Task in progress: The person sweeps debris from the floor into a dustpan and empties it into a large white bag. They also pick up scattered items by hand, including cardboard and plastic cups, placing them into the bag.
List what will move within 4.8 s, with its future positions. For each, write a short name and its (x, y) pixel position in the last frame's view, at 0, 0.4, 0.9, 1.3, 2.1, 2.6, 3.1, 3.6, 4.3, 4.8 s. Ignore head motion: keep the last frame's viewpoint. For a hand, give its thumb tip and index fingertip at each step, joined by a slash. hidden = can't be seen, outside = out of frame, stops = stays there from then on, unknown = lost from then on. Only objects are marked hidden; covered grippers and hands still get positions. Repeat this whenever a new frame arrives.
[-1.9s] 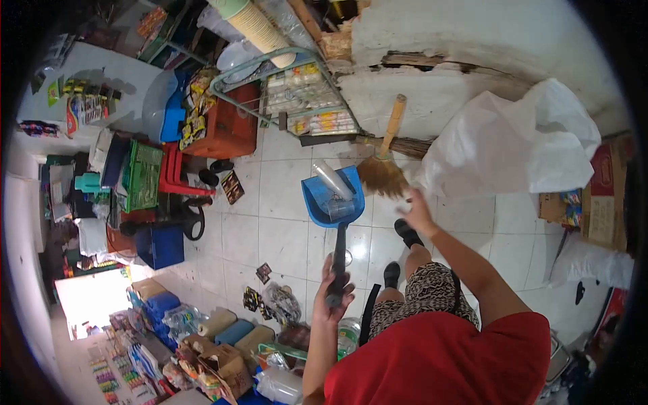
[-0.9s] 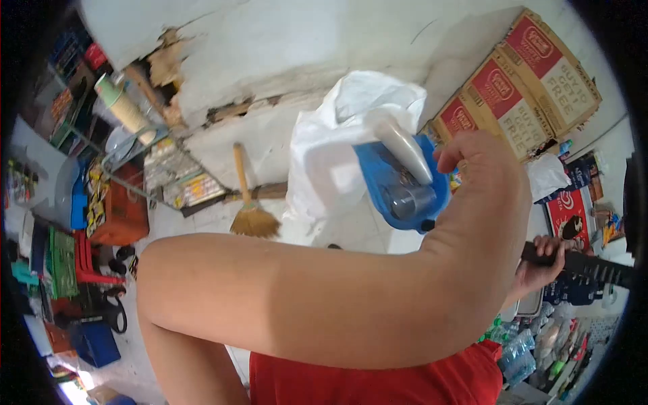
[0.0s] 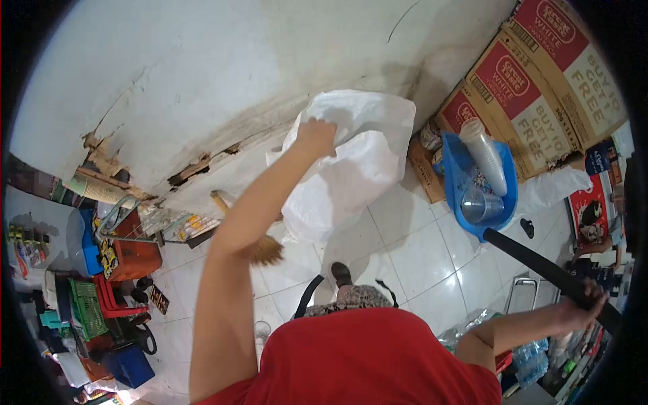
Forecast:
blue dustpan with long black handle: (479, 187) (452, 159) (395, 162) (364, 184) (384, 92) (247, 256) (278, 355) (297, 350) (306, 342) (293, 348)
short straw broom: (258, 243) (258, 243) (258, 243) (258, 243) (258, 243) (258, 243) (258, 243) (258, 243) (239, 236) (233, 269)
large white sack: (347, 162) (344, 167) (332, 186) (336, 196) (317, 193) stops
stack of plastic cups: (484, 157) (430, 128) (349, 155) (254, 194) hidden hidden hidden hidden hidden hidden
clear plastic cup: (481, 207) (460, 168) (378, 162) (266, 187) hidden hidden hidden hidden hidden hidden
left hand: (333, 156)/(331, 133) (307, 180)/(314, 174) (261, 204)/(267, 192) (280, 228)/(277, 227) (261, 244)/(249, 229) (224, 333)/(212, 329) (238, 375)/(231, 376) (266, 380)/(268, 383) (269, 366)/(270, 372) (254, 379)/(258, 383)

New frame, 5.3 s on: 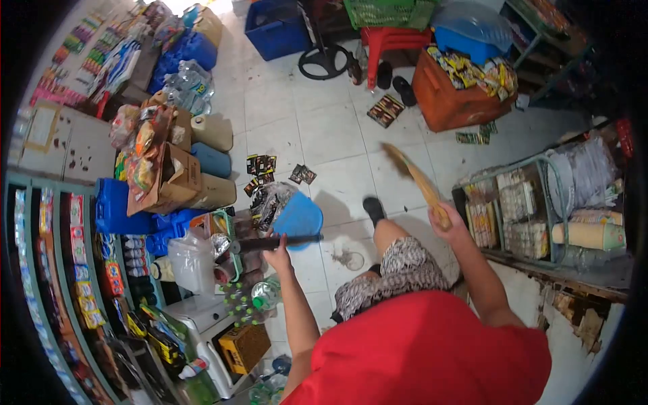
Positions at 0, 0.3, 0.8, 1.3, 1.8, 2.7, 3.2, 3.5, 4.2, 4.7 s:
blue dustpan with long black handle: (299, 220) (289, 172) (309, 93) (324, 97) (334, 104) (343, 94) stops
short straw broom: (413, 172) (366, 133) (380, 96) (407, 145) (375, 115) (375, 90) stops
left hand: (284, 235)/(272, 231) (265, 140)/(259, 138) (314, 37)/(310, 33) (328, 51)/(326, 49) (335, 58)/(333, 56) (330, 36)/(323, 31) (320, 89)/(320, 87) (320, 85)/(320, 84) (319, 93)/(319, 93) (314, 85)/(313, 85)
right hand: (440, 203)/(433, 207) (392, 133)/(390, 138) (399, 98)/(402, 93) (387, 122)/(399, 133) (396, 69)/(394, 71) (397, 86)/(394, 87) (391, 124)/(394, 135) (391, 119)/(390, 126) (384, 125)/(381, 135) (392, 120)/(396, 124)

